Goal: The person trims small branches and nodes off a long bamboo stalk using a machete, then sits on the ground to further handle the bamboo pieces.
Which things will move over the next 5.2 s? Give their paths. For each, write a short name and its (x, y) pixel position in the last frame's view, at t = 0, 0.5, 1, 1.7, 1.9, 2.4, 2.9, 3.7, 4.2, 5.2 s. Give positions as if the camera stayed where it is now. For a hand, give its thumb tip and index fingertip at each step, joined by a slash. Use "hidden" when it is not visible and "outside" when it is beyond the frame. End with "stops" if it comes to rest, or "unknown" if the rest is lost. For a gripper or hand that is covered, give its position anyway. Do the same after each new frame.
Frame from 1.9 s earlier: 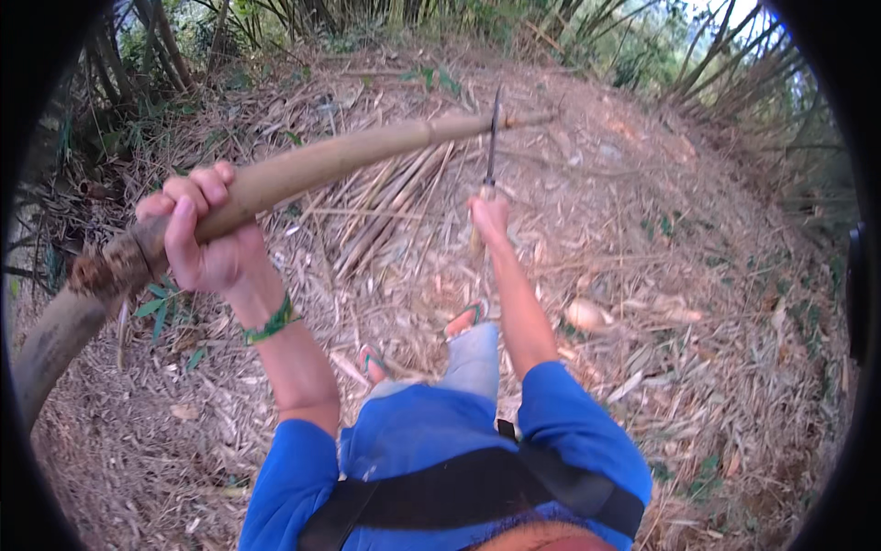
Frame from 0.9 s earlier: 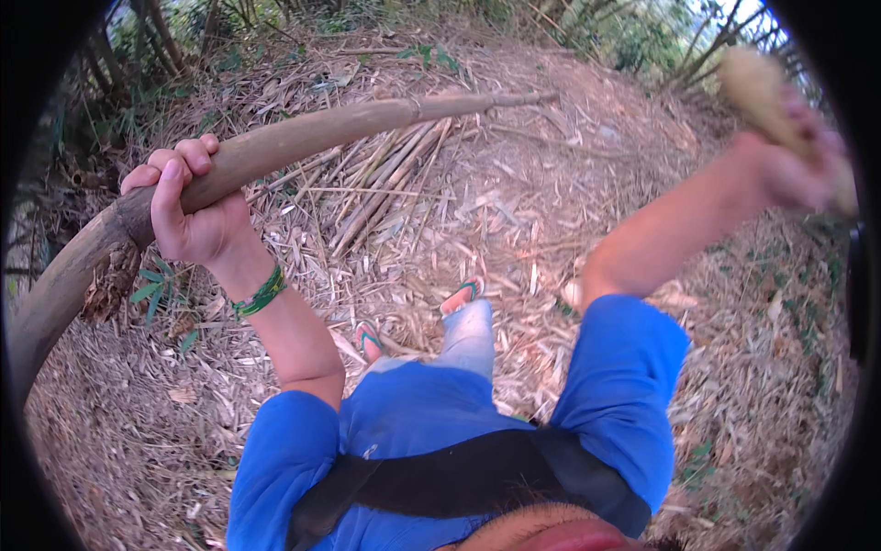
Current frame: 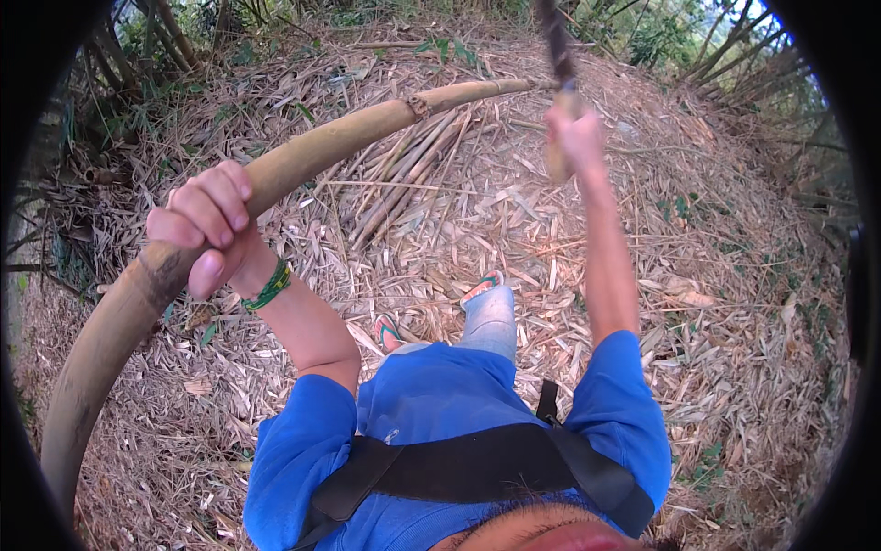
machete with wooden handle: (564, 80) (462, 182) (535, 184) (474, 225) (512, 221) (580, 226) (735, 185) (765, 229) (620, 238) (303, 158)
long bamboo stalk with side twig: (220, 214) (226, 188) (157, 200) (202, 317) (227, 311) (349, 287) (381, 255) (317, 263) (277, 294) (252, 234)
long tan bamboo piece: hidden (511, 115) (491, 143) stops
left hand: (215, 251)/(194, 234) (224, 186)/(213, 169) (180, 186)/(173, 178) (230, 285)/(224, 285) (245, 292)/(245, 291) (349, 268)/(359, 262) (309, 334)/(338, 324) (239, 291)/(247, 292) (340, 246)/(336, 250) (325, 273)/(315, 236)
right hand: (554, 118)/(557, 120) (465, 194)/(463, 194) (521, 218)/(523, 220) (442, 238)/(444, 237) (474, 212)/(475, 209) (526, 207)/(552, 201) (695, 150)/(708, 151) (732, 204)/(731, 209) (579, 256)/(588, 249) (302, 238)/(304, 212)

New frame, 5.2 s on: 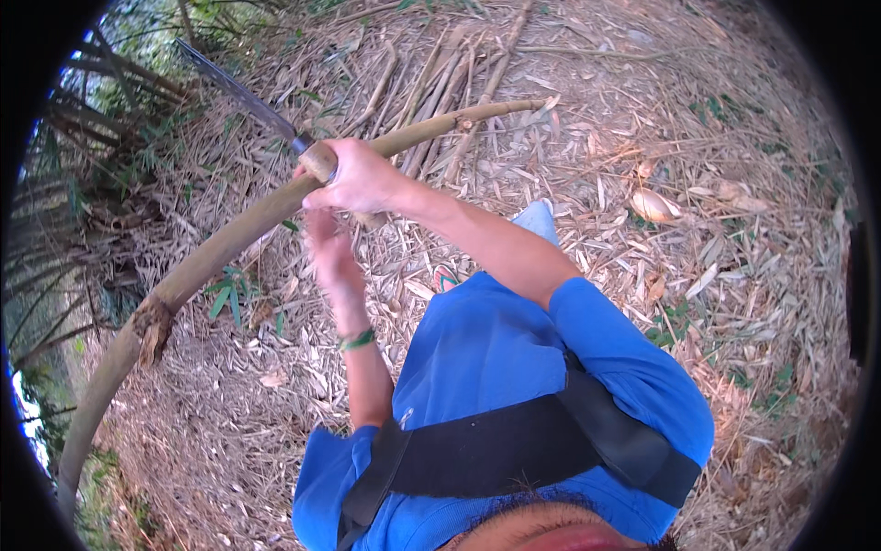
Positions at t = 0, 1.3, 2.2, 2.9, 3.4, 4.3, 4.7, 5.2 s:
machete with wooden handle: (286, 134) (530, 95) outside (547, 104) (548, 113) outside (498, 213) (534, 136)
long bamboo stalk with side twig: (262, 218) (285, 85) (323, 59) (327, 73) (328, 52) (362, 35) (446, 31) (286, 46)
left hand: (344, 232)/(328, 201) (210, 76)/(217, 81) (252, 51)/(251, 69) (251, 61)/(253, 80) (259, 35)/(251, 64) (293, 17)/(288, 37) (479, 70)/(470, 72) (350, 59)/(342, 65)
right hand: (309, 205)/(306, 181) (543, 90)/(544, 93) outside (542, 119)/(543, 121) (548, 111)/(549, 110) outside (500, 195)/(505, 214) (519, 156)/(523, 166)

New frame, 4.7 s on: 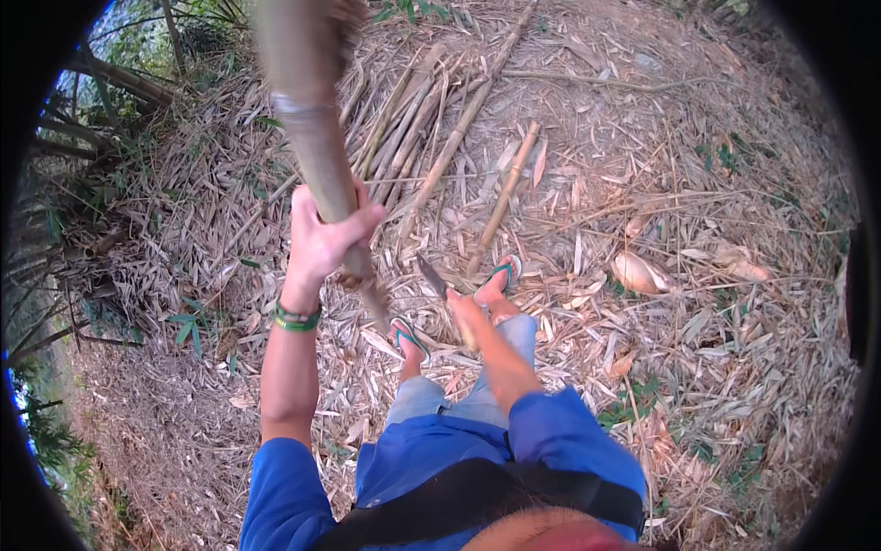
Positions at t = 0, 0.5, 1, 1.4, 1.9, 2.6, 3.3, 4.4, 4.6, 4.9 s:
machete with wooden handle: (446, 293) (480, 234) (127, 317) (204, 243) (296, 265) (494, 278) (561, 134) (573, 98) (436, 226) (434, 219)
long bamboo stalk with side twig: (314, 138) (117, 226) (95, 235) (112, 271) (164, 403) (205, 314) (207, 247) (208, 250) (211, 270) (197, 279)
left hand: (362, 201)/(350, 205) (193, 212)/(188, 219) (357, 252)/(335, 224) (242, 312)/(235, 272) (51, 418)/(76, 429) (89, 321)/(124, 336) (85, 268)/(106, 302) (84, 307)/(106, 322) (105, 299)/(122, 319) (101, 301)/(129, 314)
right hand: (449, 274)/(455, 292) (455, 264)/(460, 273) (155, 406)/(149, 339) (216, 319)/(224, 284) (320, 327)/(335, 294) (495, 298)/(481, 310) (522, 174)/(515, 150) (483, 153)/(485, 157) (441, 243)/(442, 263) (423, 227)/(426, 245)

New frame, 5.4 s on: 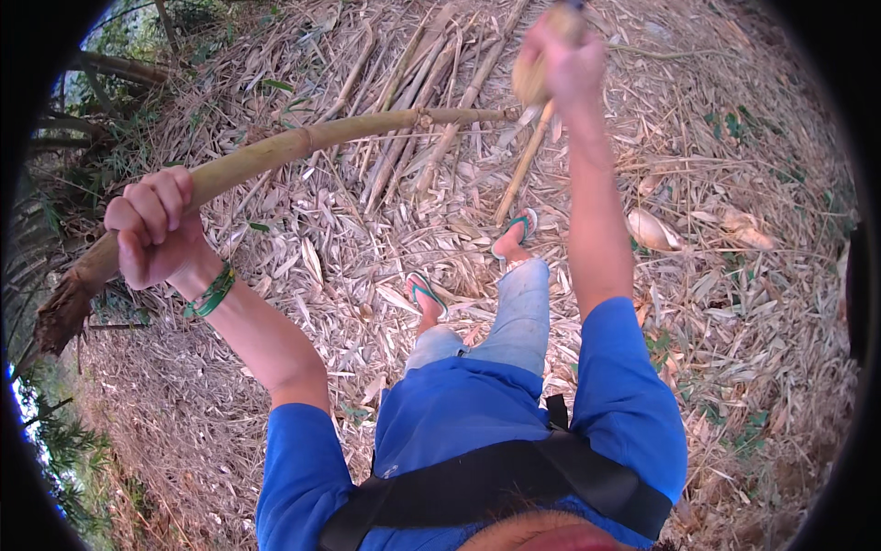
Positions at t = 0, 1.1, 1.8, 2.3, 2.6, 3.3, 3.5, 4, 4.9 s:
machete with wooden handle: (562, 21) (465, 219) (454, 169) (408, 230) (474, 222) (562, 230) (563, 204) (529, 138) (545, 137)
long bamboo stalk with side twig: (248, 163) (236, 299) (192, 289) (123, 265) (174, 296) (352, 148) (378, 91) (391, 105) (391, 105)
short olive bamboo piece: hidden (404, 214) (384, 211) (458, 192) (458, 192) (458, 192) (458, 192) (463, 169) (461, 120)
left hand: (120, 237)/(140, 240) (149, 343)/(184, 342) (86, 386)/(120, 374) (47, 371)/(71, 358) (92, 389)/(119, 379) (276, 238)/(299, 214) (332, 165)/(358, 179) (460, 223)/(441, 213) (443, 141)/(434, 129)
right hand: (531, 47)/(534, 48) (460, 251)/(463, 256) (424, 203)/(426, 200) (397, 256)/(399, 264) (458, 251)/(461, 258) (545, 259)/(545, 262) (552, 236)/(553, 237) (525, 164)/(525, 163) (531, 156)/(529, 152)

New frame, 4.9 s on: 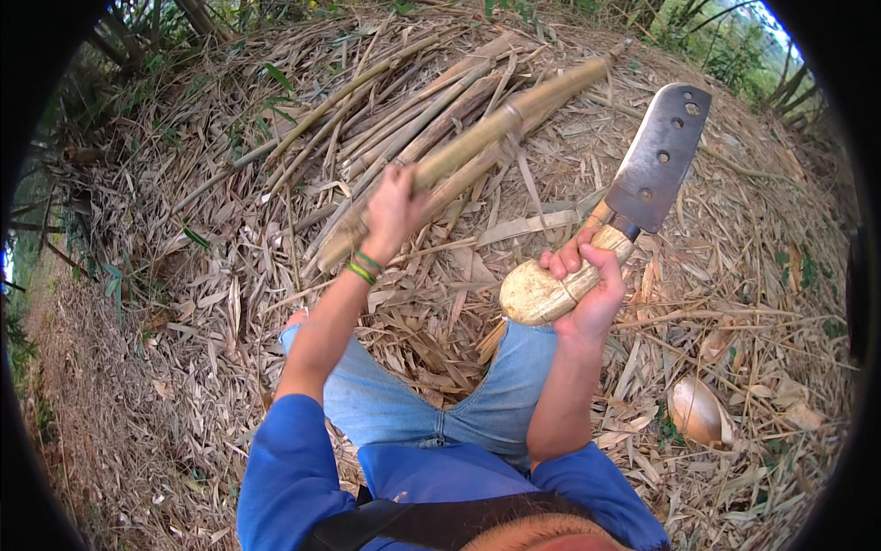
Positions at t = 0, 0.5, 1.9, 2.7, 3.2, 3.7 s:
machete with wooden handle: (633, 209) (700, 287) (667, 259) (652, 249) (675, 266) (652, 229)
long tan bamboo piece: (482, 163) (482, 163) (482, 163) (483, 152) (549, 140) (522, 5)
short olive bamboo piece: (461, 149) (397, 112) (397, 112) (397, 112) (397, 112) hidden
left hand: (427, 192)/(416, 165) (525, 304)/(513, 284) (476, 248)/(469, 234) (395, 205)/(409, 201) (536, 184)/(503, 166) outside/(433, 13)
right hand: (592, 249)/(587, 239) (653, 321)/(651, 307) (619, 290)/(616, 276) (603, 282)/(601, 268) (625, 293)/(625, 278) (606, 253)/(606, 254)

